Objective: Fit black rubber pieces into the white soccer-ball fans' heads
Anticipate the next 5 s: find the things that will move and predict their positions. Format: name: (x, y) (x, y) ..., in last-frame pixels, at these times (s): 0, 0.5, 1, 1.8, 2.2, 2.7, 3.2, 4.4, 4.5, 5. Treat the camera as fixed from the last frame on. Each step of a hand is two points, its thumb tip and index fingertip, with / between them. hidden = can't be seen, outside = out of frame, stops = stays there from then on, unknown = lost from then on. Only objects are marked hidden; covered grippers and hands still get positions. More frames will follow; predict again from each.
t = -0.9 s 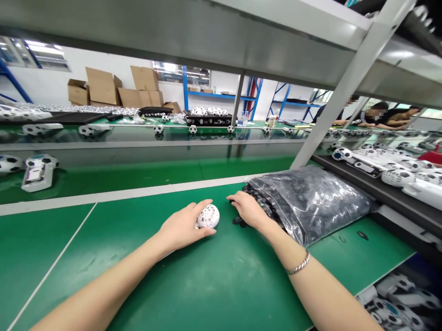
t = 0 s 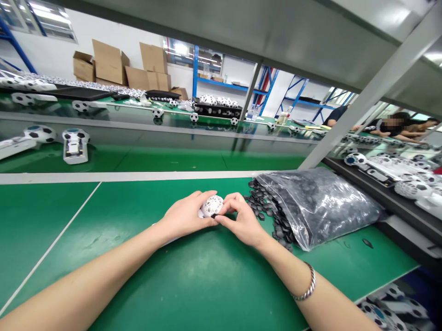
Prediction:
black rubber pentagon piece: (214, 216) (217, 221) (203, 211) (207, 214) (205, 215) (204, 217) (203, 216) hidden hidden hidden
black rubber pentagon piece: hidden hidden hidden (229, 204) (218, 218) (219, 220) (216, 219) (208, 217) (208, 216) (204, 216)
left hand: (217, 221)/(217, 193) (216, 222)/(218, 197) (195, 209)/(218, 196) (216, 231)/(221, 197) (224, 228)/(220, 199) (222, 224)/(220, 200) (223, 225)/(220, 201) (220, 224)/(222, 200) (222, 222)/(222, 200) (216, 221)/(221, 200)
right hand: (219, 219)/(222, 215) (228, 204)/(232, 198) (246, 194)/(243, 195) (232, 204)/(229, 203) (220, 220)/(225, 218) (234, 199)/(238, 200) (250, 201)/(249, 199) (239, 218)/(238, 217) (241, 218)/(240, 218) (231, 211)/(224, 205)

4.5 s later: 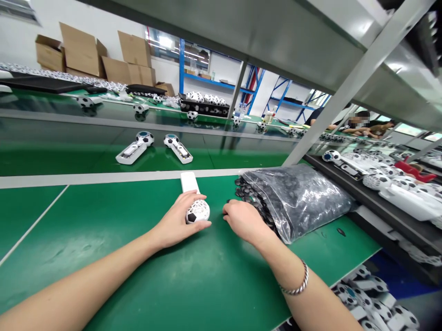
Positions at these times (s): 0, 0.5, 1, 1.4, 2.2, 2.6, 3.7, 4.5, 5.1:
black rubber pentagon piece: hidden (210, 213) (200, 218) (204, 216) (199, 217) (199, 218) (188, 214) stops
left hand: (206, 223)/(206, 200) (200, 222)/(205, 200) (202, 221)/(206, 201) (204, 221)/(209, 205) (199, 222)/(206, 199) (206, 223)/(202, 197) (196, 222)/(202, 198) (199, 222)/(202, 201) (201, 220)/(202, 202)
right hand: (227, 217)/(226, 217) (215, 211)/(207, 205) (206, 216)/(203, 216) (203, 219)/(211, 210) (231, 206)/(226, 203) (227, 206)/(227, 202) (210, 215)/(208, 215) (202, 218)/(204, 219) (201, 215)/(207, 216)

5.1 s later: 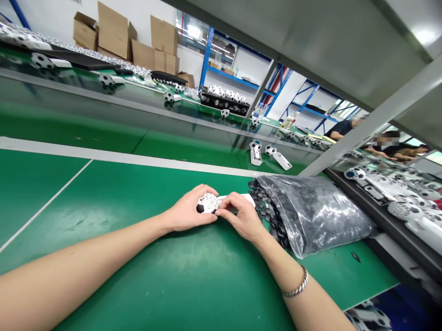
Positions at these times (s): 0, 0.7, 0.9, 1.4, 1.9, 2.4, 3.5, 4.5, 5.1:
black rubber pentagon piece: (215, 212) (216, 211) (216, 210) (215, 211) (216, 211) (216, 211) (214, 218) (228, 204) (215, 215)
right hand: (216, 211)/(222, 213) (217, 210)/(223, 211) (217, 209)/(223, 210) (217, 210)/(222, 210) (217, 212)/(223, 209) (216, 210)/(222, 209) (216, 218)/(217, 216) (231, 205)/(223, 202) (219, 213)/(218, 215)

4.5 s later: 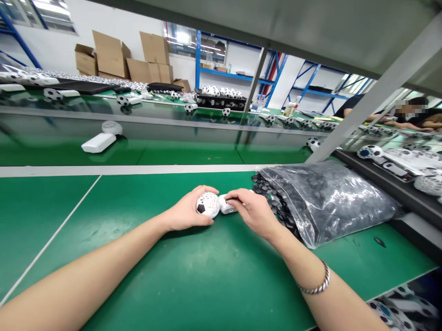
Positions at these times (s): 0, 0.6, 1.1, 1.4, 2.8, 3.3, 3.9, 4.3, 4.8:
white soccer-ball handheld fan: (215, 204) (214, 202) (219, 197) (218, 142) (242, 143) stops
white soccer-ball handheld fan: (104, 138) (104, 138) (104, 138) (104, 138) (172, 214) (214, 208) (216, 200) (213, 199) (212, 198)
black rubber pentagon piece: (201, 209) (201, 210) (202, 210) (193, 161) hidden hidden hidden hidden hidden
black rubber pentagon piece: (227, 201) (216, 213) (216, 211) hidden hidden hidden hidden hidden hidden
black rubber pentagon piece: hidden hidden hidden hidden hidden hidden (236, 193) (230, 196) (214, 208)
left hand: (212, 221)/(218, 194) (218, 218)/(218, 195) (216, 215)/(218, 197) (205, 165)/(202, 152) (173, 221)/(178, 194) (222, 215)/(216, 185) (215, 214)/(217, 186) (213, 212)/(215, 184) (221, 213)/(217, 184)
right hand: (230, 202)/(223, 200) (220, 211)/(219, 213) (218, 211)/(225, 208) (238, 192)/(241, 182) unknown

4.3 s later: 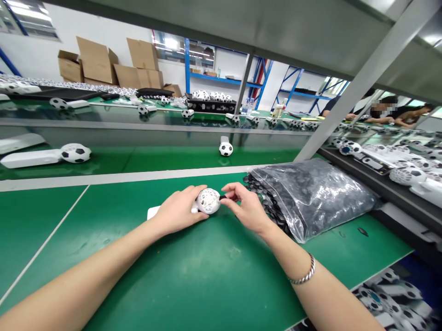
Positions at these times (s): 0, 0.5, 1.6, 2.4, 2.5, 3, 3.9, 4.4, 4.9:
black rubber pentagon piece: (222, 198) (206, 211) (208, 213) (197, 207) (197, 207) (198, 206) (196, 206) stops
black rubber pentagon piece: hidden hidden hidden (224, 201) (224, 201) (225, 204) (214, 207) (208, 209) (208, 209)
left hand: (206, 215)/(207, 186) (214, 215)/(209, 187) (210, 215)/(210, 193) (191, 202)/(210, 190) (190, 202)/(209, 189) (191, 202)/(209, 189) (211, 217)/(210, 189) (212, 214)/(209, 190) (213, 218)/(210, 190)
right hand: (223, 200)/(221, 194) (212, 212)/(204, 211) (226, 195)/(225, 188) (227, 204)/(229, 203) (226, 204)/(228, 203) (227, 205)/(223, 202) (216, 210)/(206, 212) (210, 209)/(209, 191) (233, 189)/(234, 188)

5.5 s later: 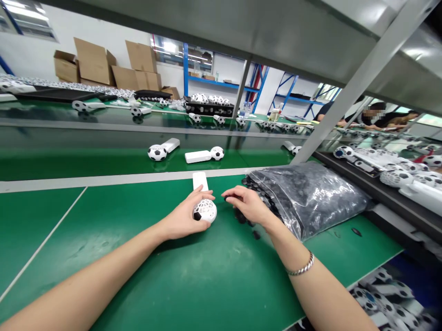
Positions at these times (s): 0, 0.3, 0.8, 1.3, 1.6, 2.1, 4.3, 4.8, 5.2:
black rubber pentagon piece: (226, 198) (216, 209) (207, 219) (217, 211) (210, 220) (208, 218) hidden hidden hidden
right hand: (228, 199)/(222, 196) (220, 209)/(216, 207) (214, 219)/(202, 219) (220, 211)/(217, 212) (212, 217)/(211, 216) (211, 217)/(214, 216) unknown

